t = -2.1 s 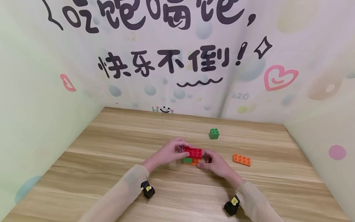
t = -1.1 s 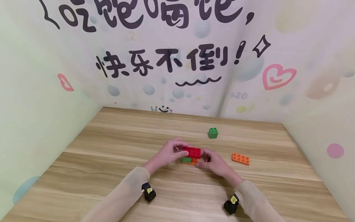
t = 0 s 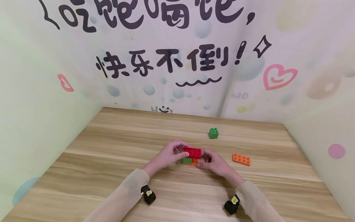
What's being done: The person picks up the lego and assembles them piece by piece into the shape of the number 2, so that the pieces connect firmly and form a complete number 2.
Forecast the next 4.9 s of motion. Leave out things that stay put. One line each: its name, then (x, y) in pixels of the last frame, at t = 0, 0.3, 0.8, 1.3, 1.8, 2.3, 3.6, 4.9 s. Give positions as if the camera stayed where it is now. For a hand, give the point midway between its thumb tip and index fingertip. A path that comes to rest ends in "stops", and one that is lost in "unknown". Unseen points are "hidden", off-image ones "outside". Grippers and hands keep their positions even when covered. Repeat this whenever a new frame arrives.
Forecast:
right hand: (196, 161) (196, 161) (196, 161) (196, 162) (197, 161) (198, 158) (212, 130) (215, 133)

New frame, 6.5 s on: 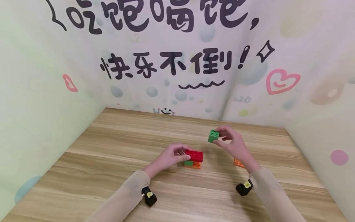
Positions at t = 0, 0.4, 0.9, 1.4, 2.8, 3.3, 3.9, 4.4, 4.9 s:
green square lego brick: (214, 136) (208, 139) (204, 142) (201, 146) (200, 151) stops
right hand: (213, 136) (208, 138) (204, 142) (201, 145) (200, 150) stops

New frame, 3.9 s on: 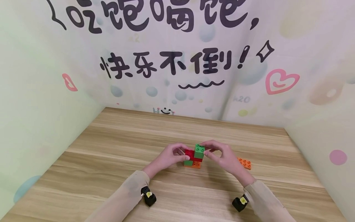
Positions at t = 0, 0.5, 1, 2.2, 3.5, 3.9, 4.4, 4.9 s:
right hand: (201, 149) (201, 149) (200, 150) (200, 150) (200, 150) (200, 150) (201, 148) (211, 142)

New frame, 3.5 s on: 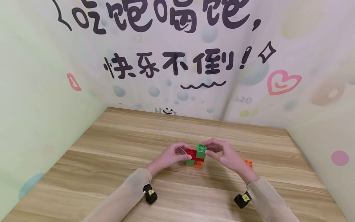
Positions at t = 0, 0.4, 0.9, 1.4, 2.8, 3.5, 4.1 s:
right hand: (202, 149) (202, 149) (202, 148) (213, 141) (236, 141) (243, 146) (246, 152)

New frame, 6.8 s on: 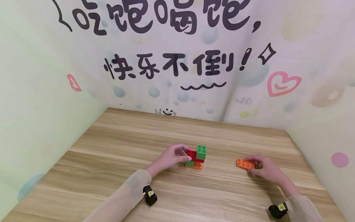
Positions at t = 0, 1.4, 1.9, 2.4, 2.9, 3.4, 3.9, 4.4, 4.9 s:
flat orange lego plate: (245, 165) (231, 147) (226, 142) (219, 139) (213, 136) (210, 135) (205, 135) (202, 137) (201, 139)
right hand: (244, 165) (231, 147) (227, 143) (220, 140) (214, 138) (210, 136) (205, 136) (202, 138) (201, 140)

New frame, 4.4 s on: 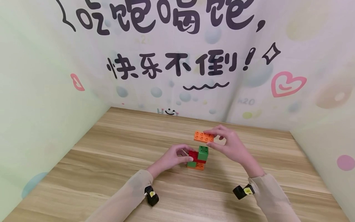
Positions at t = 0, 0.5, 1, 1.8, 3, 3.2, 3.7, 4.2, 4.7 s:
flat orange lego plate: (204, 138) (203, 140) (201, 142) (201, 146) stops
right hand: (205, 139) (203, 141) (201, 143) (201, 147) (202, 148) stops

